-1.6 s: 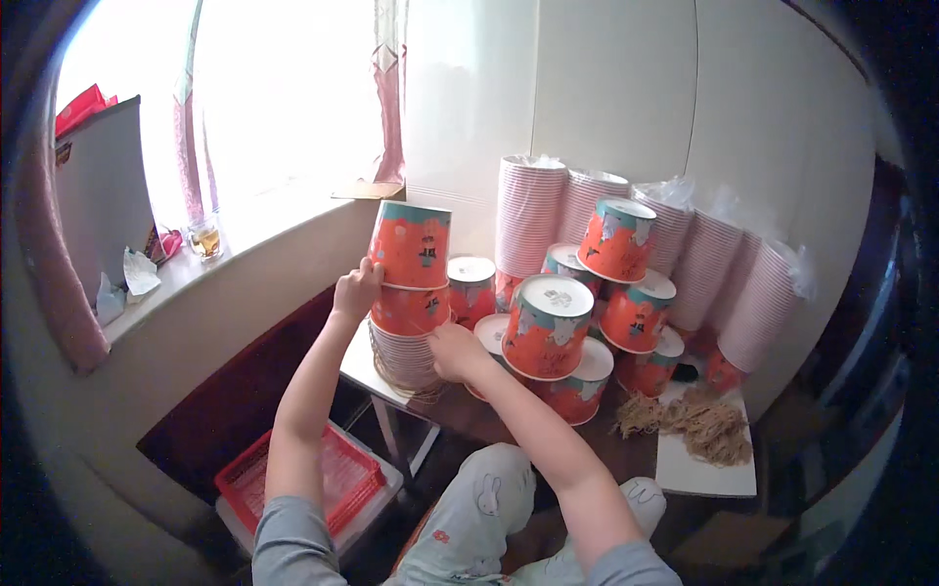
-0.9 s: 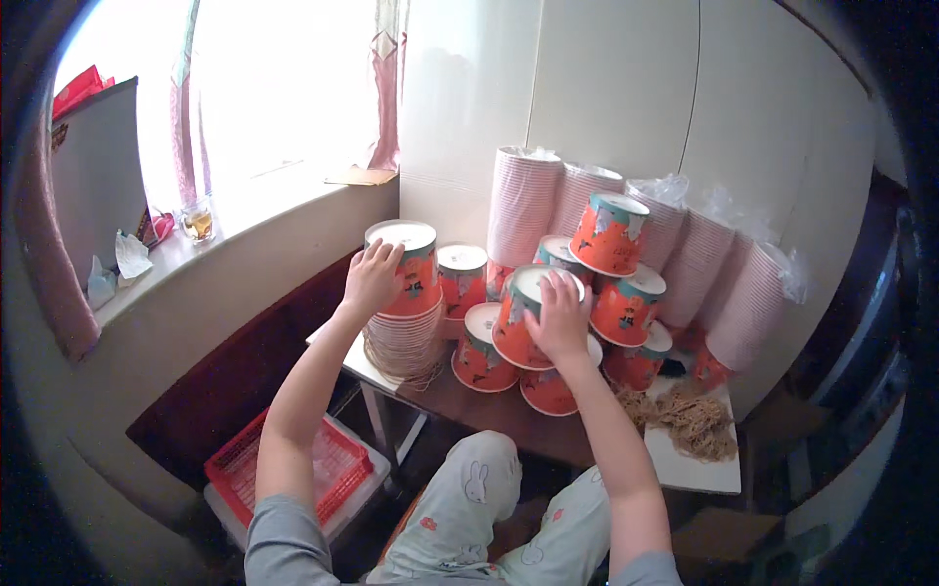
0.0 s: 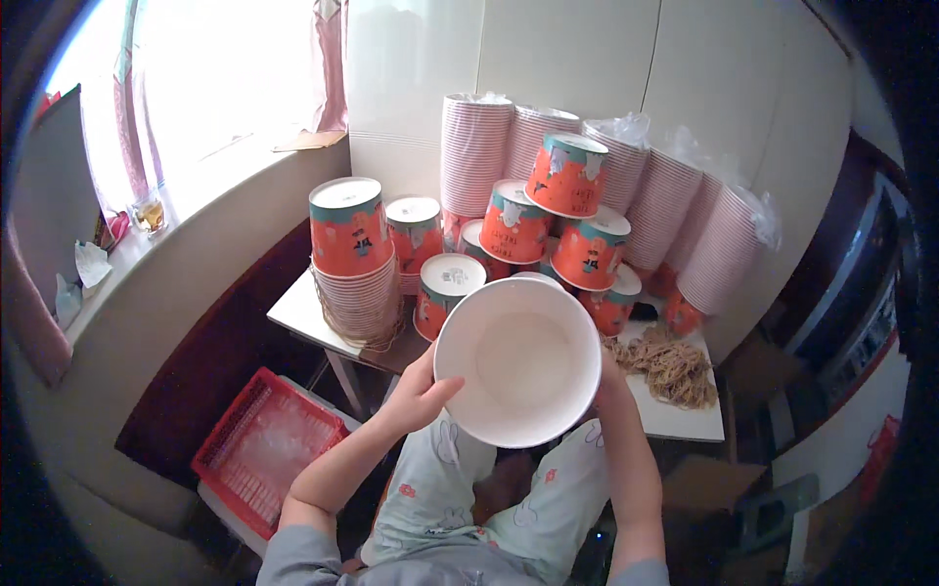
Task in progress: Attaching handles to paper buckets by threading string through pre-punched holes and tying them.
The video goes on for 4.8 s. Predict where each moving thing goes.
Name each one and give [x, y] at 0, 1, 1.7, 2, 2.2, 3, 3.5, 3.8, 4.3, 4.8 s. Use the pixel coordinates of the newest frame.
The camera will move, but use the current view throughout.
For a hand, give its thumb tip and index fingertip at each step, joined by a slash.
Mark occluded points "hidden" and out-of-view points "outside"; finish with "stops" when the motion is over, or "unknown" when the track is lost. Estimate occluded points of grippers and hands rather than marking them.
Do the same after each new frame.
orange printed paper bucket: [518, 360] [507, 364] [523, 471] [525, 481] [529, 480] [518, 479] stops
left hand: [459, 381]/[461, 334] [485, 450]/[463, 411] [474, 487]/[467, 428] [473, 480]/[474, 434] [480, 485]/[478, 435] [473, 431]/[479, 424] [520, 426]/[526, 426] [517, 426]/[524, 427] [494, 396]/[497, 394] [450, 427]/[446, 413]
right hand: [573, 329]/[556, 329] [547, 441]/[561, 411] [583, 426]/[582, 416] [577, 433]/[573, 422] [572, 431]/[574, 427] [534, 433]/[542, 425] [532, 435]/[541, 429] [529, 434]/[541, 429] [572, 394]/[575, 390] [601, 340]/[602, 339]

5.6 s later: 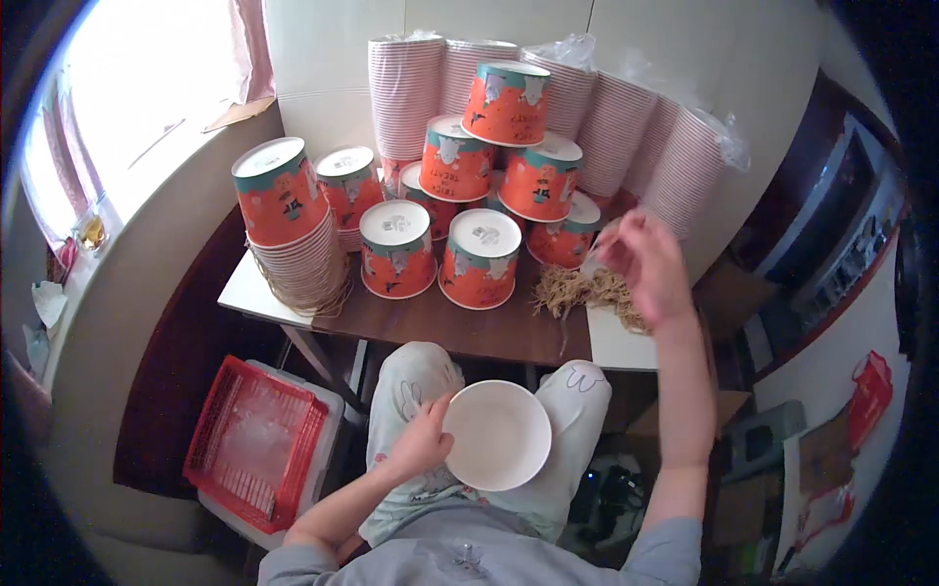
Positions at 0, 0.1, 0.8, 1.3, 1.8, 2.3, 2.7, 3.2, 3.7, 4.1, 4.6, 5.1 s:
piece of tan twine: [578, 290] [543, 326] [480, 457] [460, 469] [472, 466] [473, 448] [449, 440] [431, 427] [433, 424] [435, 424] [434, 423] [442, 426]
left hand: [445, 434]/[448, 393] [447, 455]/[436, 407] [446, 437]/[481, 446] [399, 406]/[412, 412] [382, 399]/[392, 401] [456, 448]/[462, 443] [447, 448]/[448, 439] [425, 430]/[426, 422] [423, 429]/[427, 419] [426, 431]/[433, 420] [396, 408]/[399, 415] [423, 426]/[420, 414]
right hand: [626, 223]/[626, 228] [595, 291]/[593, 297] [503, 456]/[503, 458] [515, 511]/[514, 505] [589, 518]/[587, 513] [488, 453]/[487, 452] [458, 432]/[457, 425] [449, 429]/[456, 428] [446, 428]/[450, 424] [442, 427]/[445, 423] [454, 436]/[459, 426] [460, 435]/[463, 433]

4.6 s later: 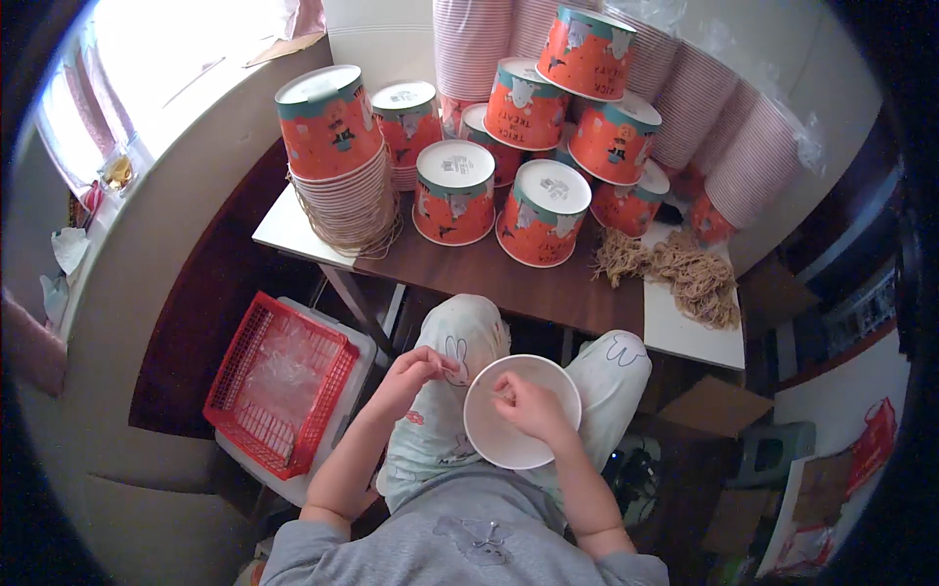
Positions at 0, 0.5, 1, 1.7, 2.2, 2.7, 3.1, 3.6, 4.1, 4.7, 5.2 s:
piece of tan twine: [475, 384] [483, 388] [480, 385] [477, 393] [510, 417] [516, 427] [512, 427] [521, 420] [531, 425] [531, 424] [506, 425]
left hand: [437, 365]/[439, 372] [463, 387]/[461, 373] [471, 394]/[471, 382] [473, 396]/[473, 379] [491, 426]/[488, 409] [480, 390]/[491, 394] [477, 388]/[479, 375] [502, 414]/[507, 402] [506, 423]/[498, 415] [513, 425]/[508, 419] [488, 438]/[494, 441]
right hand: [494, 400]/[500, 390] [500, 400]/[503, 397] [483, 388]/[487, 382] [480, 391]/[484, 388] [529, 420]/[527, 410] [530, 452]/[533, 442] [594, 439]/[602, 415] [597, 401]/[595, 384] [586, 420]/[583, 410] [567, 425]/[564, 417] [512, 433]/[509, 407]

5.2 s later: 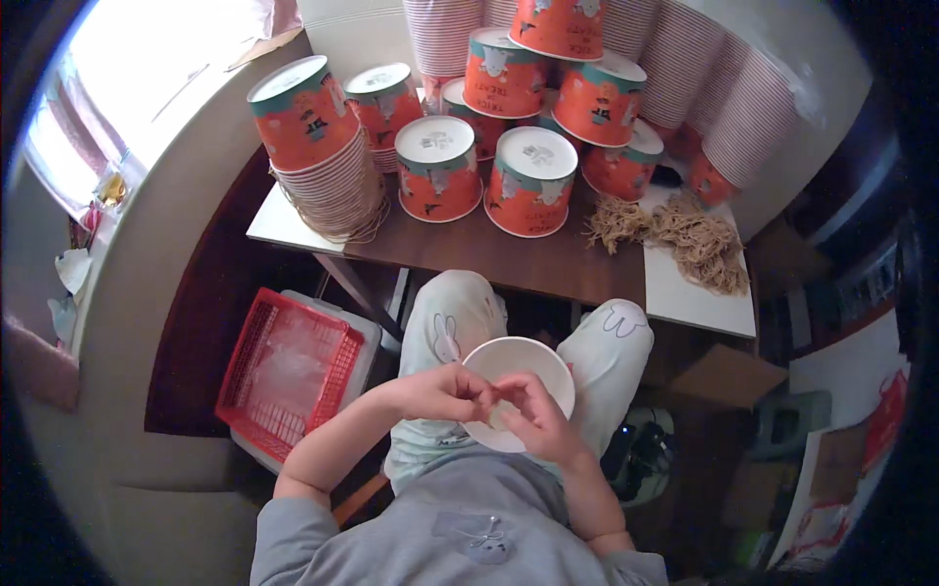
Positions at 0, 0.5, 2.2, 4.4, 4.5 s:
left hand: [477, 418]/[484, 420] [489, 390]/[498, 391] [474, 390]/[484, 389] [475, 400]/[463, 396] [475, 402]/[464, 397]
right hand: [503, 412]/[499, 385] [511, 394]/[508, 391] [533, 395]/[536, 373] [494, 402]/[493, 383] [485, 404]/[485, 385]

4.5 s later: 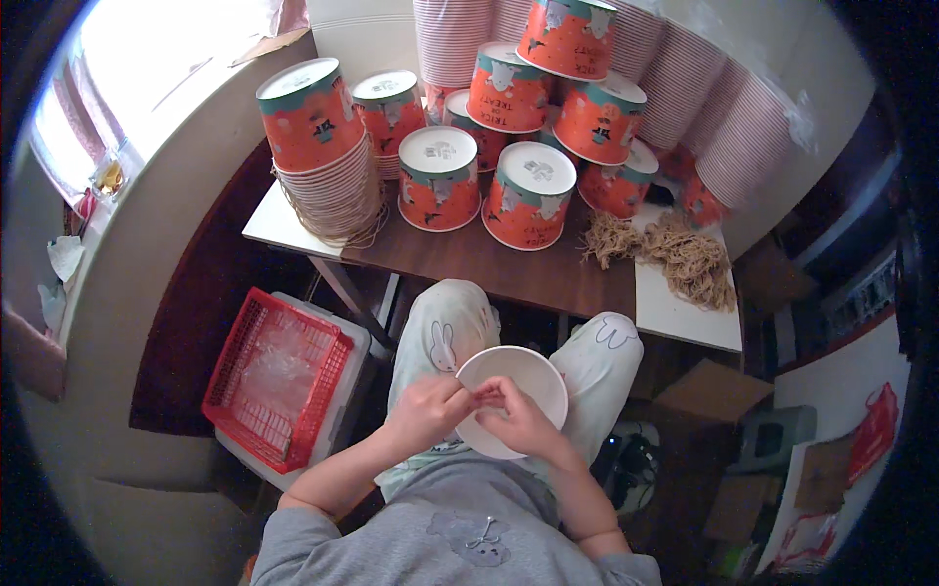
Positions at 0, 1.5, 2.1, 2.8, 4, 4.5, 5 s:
piece of tan twine: [478, 398] [462, 376] [458, 378] [465, 382] [488, 362] [470, 369] [467, 367]
left hand: [470, 408]/[460, 403] [448, 380]/[449, 372] [448, 377]/[451, 368] [439, 362]/[440, 365] [466, 361]/[466, 358] [466, 372]/[463, 353] [455, 368]/[459, 343]
right hand: [481, 410]/[481, 392] [469, 375]/[476, 375] [456, 406]/[474, 380] [493, 434]/[492, 412] [464, 401]/[468, 398] [467, 382]/[471, 365] [467, 374]/[472, 360]

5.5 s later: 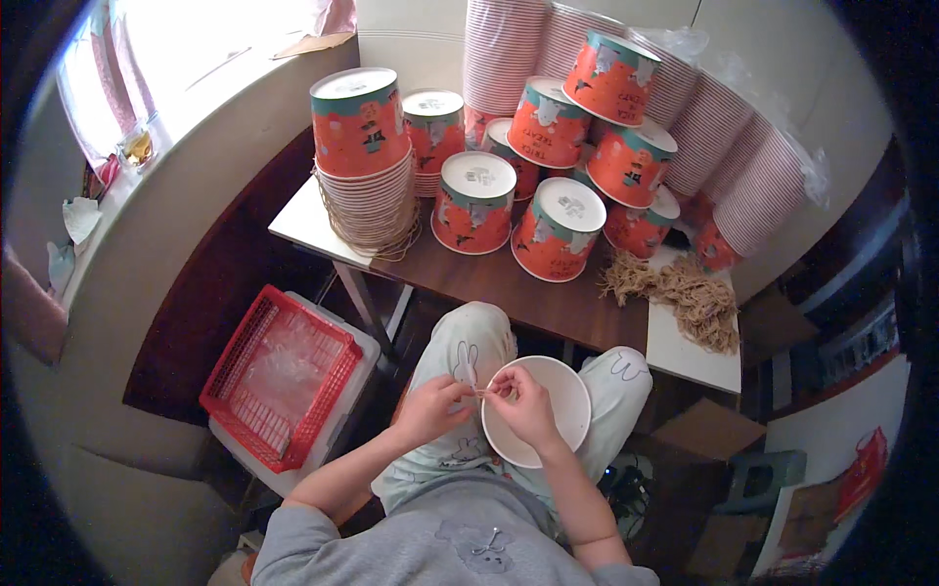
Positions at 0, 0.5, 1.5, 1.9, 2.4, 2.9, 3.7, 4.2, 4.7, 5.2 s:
piece of tan twine: [481, 391] [482, 391] [487, 392] [488, 402] [486, 401] [491, 399] [491, 393] [492, 401] [496, 399] [502, 404]
left hand: [469, 408]/[471, 395] [468, 390]/[471, 380] [479, 395]/[480, 393] [478, 396]/[482, 398] [479, 394]/[484, 397] [481, 406]/[491, 398] [482, 391]/[485, 382] [484, 403]/[484, 403] [489, 402]/[487, 396] [486, 408]/[488, 404]
right hand: [487, 393]/[497, 381] [487, 393]/[498, 382] [494, 395]/[500, 388] [495, 405]/[497, 397] [487, 411]/[493, 397] [497, 399]/[496, 396] [495, 399]/[493, 393] [499, 399]/[498, 397] [501, 400]/[500, 396] [515, 401]/[515, 401]

